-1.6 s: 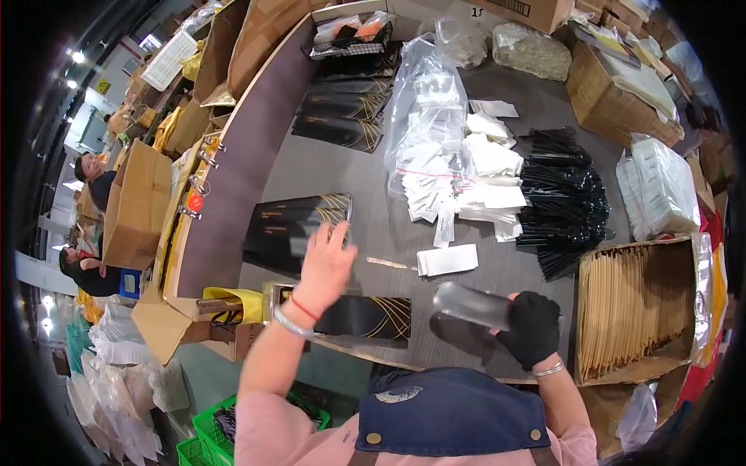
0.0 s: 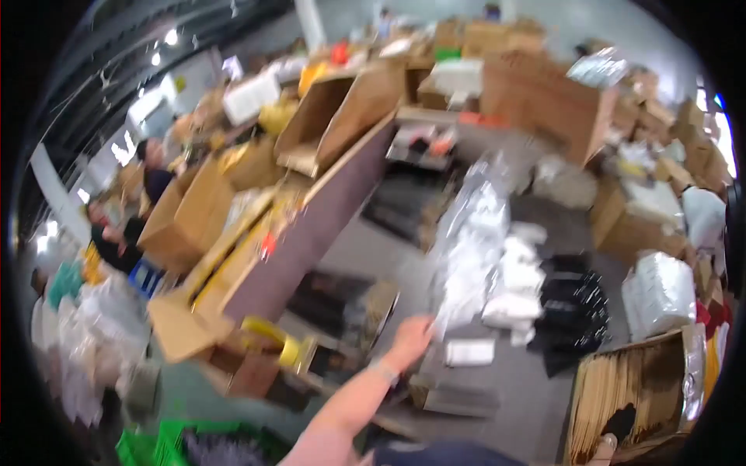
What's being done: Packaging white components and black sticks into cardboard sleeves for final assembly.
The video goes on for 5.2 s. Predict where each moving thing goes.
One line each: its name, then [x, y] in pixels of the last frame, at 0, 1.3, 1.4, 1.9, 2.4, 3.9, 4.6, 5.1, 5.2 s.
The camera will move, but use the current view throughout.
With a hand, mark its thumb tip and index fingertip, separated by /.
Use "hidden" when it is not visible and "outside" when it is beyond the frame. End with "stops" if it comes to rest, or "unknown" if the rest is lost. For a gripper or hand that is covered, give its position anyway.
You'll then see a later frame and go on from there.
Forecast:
curved metal scoop: [452, 400] [452, 400] [452, 400] [452, 400] [452, 400] [452, 400] [488, 407] stops
black and gold sleeve: [347, 369] [347, 369] [347, 369] [347, 369] [347, 369] [394, 382] [399, 381] [362, 299] [362, 299]
pair of wooden chopsticks: hidden [572, 347] [579, 339] [554, 365] [556, 367] [469, 408] hidden hidden hidden
black plastic fork: hidden hidden hidden [514, 380] [512, 387] [472, 400] hidden hidden hidden
white napkin with packet: hidden [480, 356] [476, 358] [474, 394] [480, 406] [470, 396] hidden hidden hidden
left hand: [435, 345]/[436, 343] [459, 360]/[465, 352] [461, 360]/[463, 353] [450, 398]/[454, 395] [454, 402]/[464, 395] [440, 413]/[456, 386] [443, 409]/[460, 400] [431, 396]/[422, 365] [430, 395]/[419, 363]
right hand: [622, 410]/[628, 406] [589, 357]/[590, 353] [596, 355]/[599, 350] [544, 387]/[543, 386] [543, 392]/[540, 391] [497, 416]/[496, 407] [472, 420]/[489, 394] [486, 420]/[504, 395] [482, 421]/[500, 395]

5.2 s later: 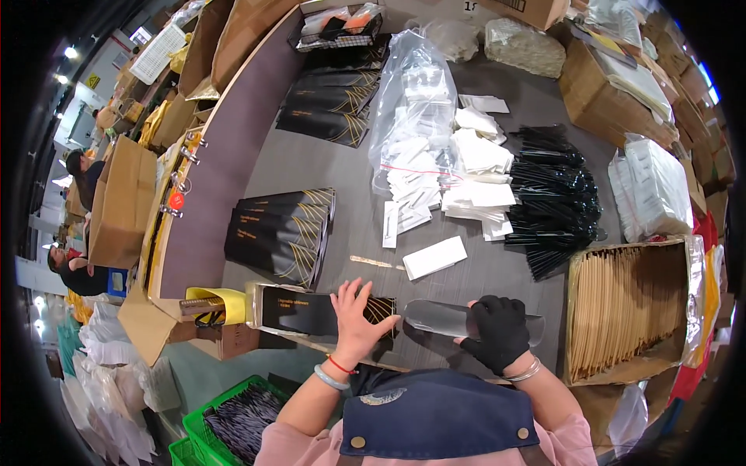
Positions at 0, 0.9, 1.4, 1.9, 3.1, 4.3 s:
curved metal scoop: [464, 320] [437, 322] [437, 322] [437, 322] [437, 322] [459, 317]
black and gold sleeve: [326, 315] [326, 315] [326, 315] [326, 315] [348, 315] [284, 200]
pair of wooden chopsticks: hidden hidden [616, 259] [554, 202] [445, 322] hidden
white napkin with packet: hidden [437, 258] [433, 264] [439, 288] [421, 320] hidden
left hand: [394, 319]/[369, 286] [407, 262]/[404, 252] [415, 271]/[424, 254] [422, 296]/[420, 281] [408, 342]/[413, 303] [393, 319]/[366, 285]
right hand: [461, 343]/[474, 309] [617, 325]/[625, 320] [615, 289]/[618, 279] [564, 206]/[564, 196] [439, 333]/[429, 316] [479, 340]/[492, 306]

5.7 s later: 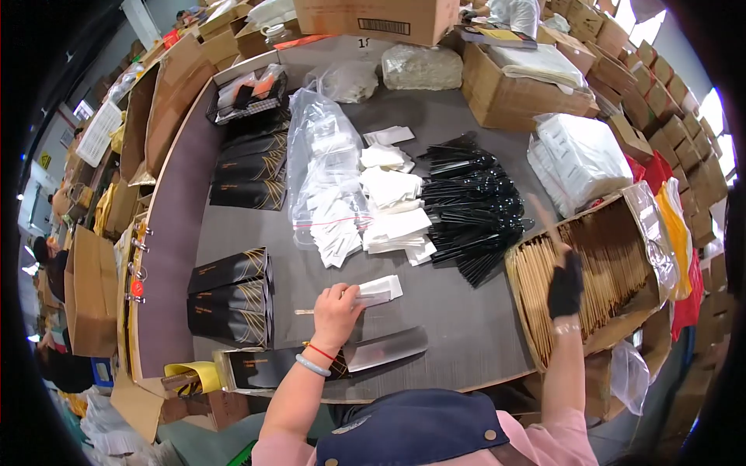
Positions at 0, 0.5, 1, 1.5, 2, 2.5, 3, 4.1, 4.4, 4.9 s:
curved metal scoop: [382, 349] [382, 349] [382, 349] [382, 349] [382, 349] [403, 320] [400, 349] [385, 350] stops
black and gold sleeve: [284, 367] [284, 367] [284, 367] [296, 365] [316, 359] [235, 305] [229, 287] stops
pair of wooden chopsticks: [551, 233] [482, 206] [412, 350] [405, 346] [395, 346] hidden hidden hidden hidden hidden
white napkin with packet: [375, 292] [376, 312] [384, 351] [374, 354] hidden hidden hidden hidden hidden hidden
bunch of small white packets: hidden hidden hidden hidden hidden [333, 235] [333, 235] [336, 283] [336, 289] [336, 290]
left hand: [360, 308]/[356, 291] [368, 323]/[365, 307] [374, 382]/[376, 359] [358, 376]/[348, 343] [372, 365]/[370, 332] [305, 331]/[306, 324] [350, 359]/[319, 334] [343, 274]/[336, 251] [342, 264]/[335, 253] [365, 297]/[358, 297]
right hand: [559, 261]/[562, 248] [492, 207]/[490, 202] [415, 346]/[413, 340] [406, 353]/[389, 343] [408, 346]/[414, 340] [427, 342]/[434, 310] [424, 361]/[422, 329] [561, 292]/[572, 280] [580, 297]/[587, 288] [599, 289]/[606, 283]

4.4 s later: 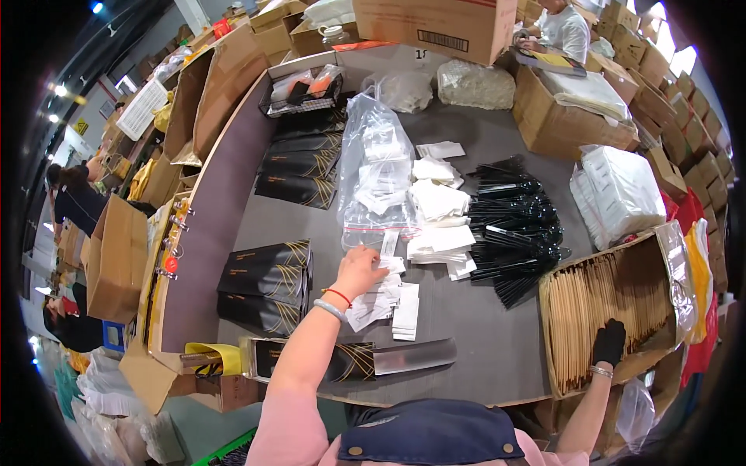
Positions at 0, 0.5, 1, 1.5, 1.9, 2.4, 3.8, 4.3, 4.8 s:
pair of wooden chopsticks: hidden [633, 296] [544, 240] [538, 242] [488, 314] [487, 314] [499, 313] [511, 303] [458, 331]
black plastic fork: hidden hidden hidden hidden [448, 332] [445, 337] [455, 331] [464, 320] [424, 354]
white napkin with packet: hidden hidden [425, 300] [430, 304] [424, 353] stops
left hand: [381, 269]/[375, 258] [400, 304]/[393, 304] [422, 321]/[417, 311] [416, 321]/[418, 301] [402, 379]/[409, 353] [398, 378]/[401, 362] [405, 366]/[408, 363] [394, 336]/[395, 324] [404, 382]/[413, 370]
right hand: [602, 328]/[609, 320] [620, 322]/[628, 316] [548, 254]/[554, 239] [546, 256]/[550, 250] [485, 332]/[482, 328] [480, 336]/[476, 334] [491, 336]/[487, 334] [499, 329]/[495, 326] [463, 351]/[460, 349]

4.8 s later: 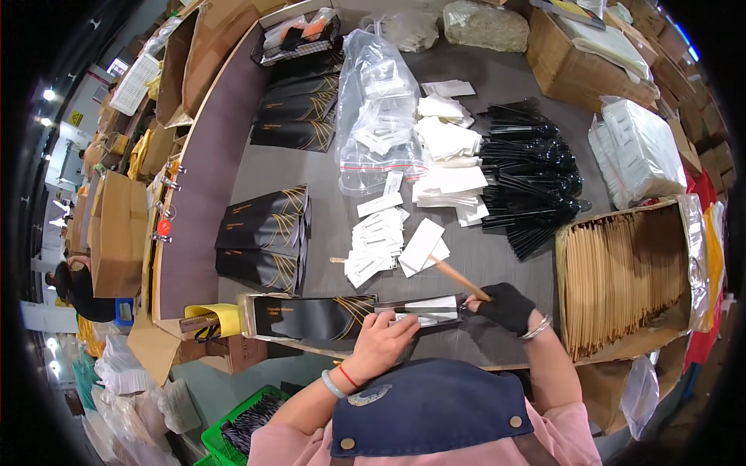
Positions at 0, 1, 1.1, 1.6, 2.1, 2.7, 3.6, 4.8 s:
curved metal scoop: [420, 313] [420, 313] [420, 313] [453, 292] [437, 312] [410, 310] stops
black and gold sleeve: [315, 318] [338, 319] [342, 316] [263, 270] [254, 259] [254, 259] hidden hidden
pair of wooden chopsticks: [466, 284] [430, 313] [425, 313] hidden hidden hidden hidden hidden
white napkin with packet: hidden hidden hidden hidden hidden [419, 244] [430, 242] [410, 310]
left hand: [408, 339]/[417, 327] [399, 335]/[401, 297] [404, 334]/[409, 296] [336, 289]/[345, 279] [385, 317]/[353, 283] [373, 272]/[367, 257] [420, 258]/[419, 234] [388, 323]/[396, 313]
right hand: [470, 307]/[468, 304] [459, 315]/[458, 302] [431, 325]/[434, 310] [473, 315]/[487, 281] [460, 330]/[463, 293] [507, 275]/[519, 254] [614, 298]/[622, 291] [542, 194]/[539, 194]

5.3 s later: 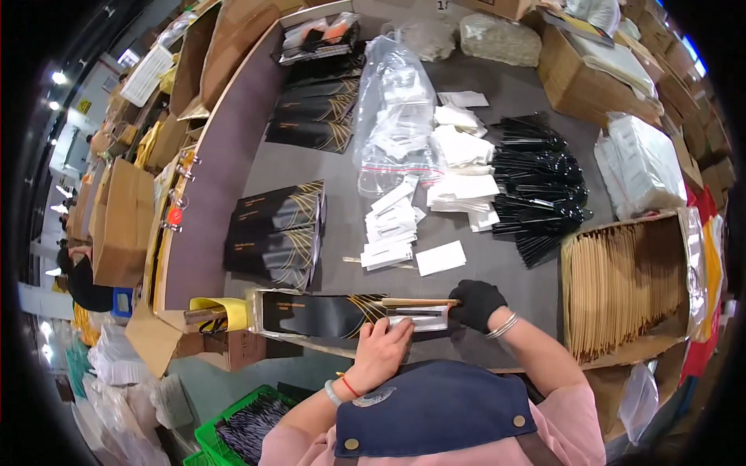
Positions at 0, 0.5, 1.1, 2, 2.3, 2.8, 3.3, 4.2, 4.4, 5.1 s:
curved metal scoop: [414, 318] [414, 318] [433, 308] [453, 311] [415, 312] [432, 312] stops
black and gold sleeve: [323, 316] [324, 311] [341, 309] [276, 228] stops
pair of wooden chopsticks: hidden hidden hidden hidden hidden hidden hidden [564, 225] [536, 201] [486, 265]
white napkin with packet: [420, 320] [407, 309] hidden hidden hidden hidden hidden hidden hidden hidden
white napkin with packet: hidden hidden [444, 256] [444, 256] [444, 256] [444, 256] [443, 259] [424, 311] stops
left hand: [405, 346]/[410, 327] [389, 333]/[390, 297] [416, 316]/[426, 302] [396, 316]/[366, 282] [395, 314]/[364, 276] [383, 244]/[381, 241] [429, 270]/[428, 249] [404, 320]/[409, 313] [403, 322]/[407, 316] [409, 339]/[418, 321]
right hand: [444, 312]/[453, 303] [451, 318]/[436, 301] [438, 327]/[446, 305] [463, 331]/[470, 296] [419, 332]/[423, 298] [612, 300]/[622, 295] [609, 313]/[618, 305] [578, 258]/[582, 245] [545, 204]/[546, 200] [501, 279]/[508, 276]

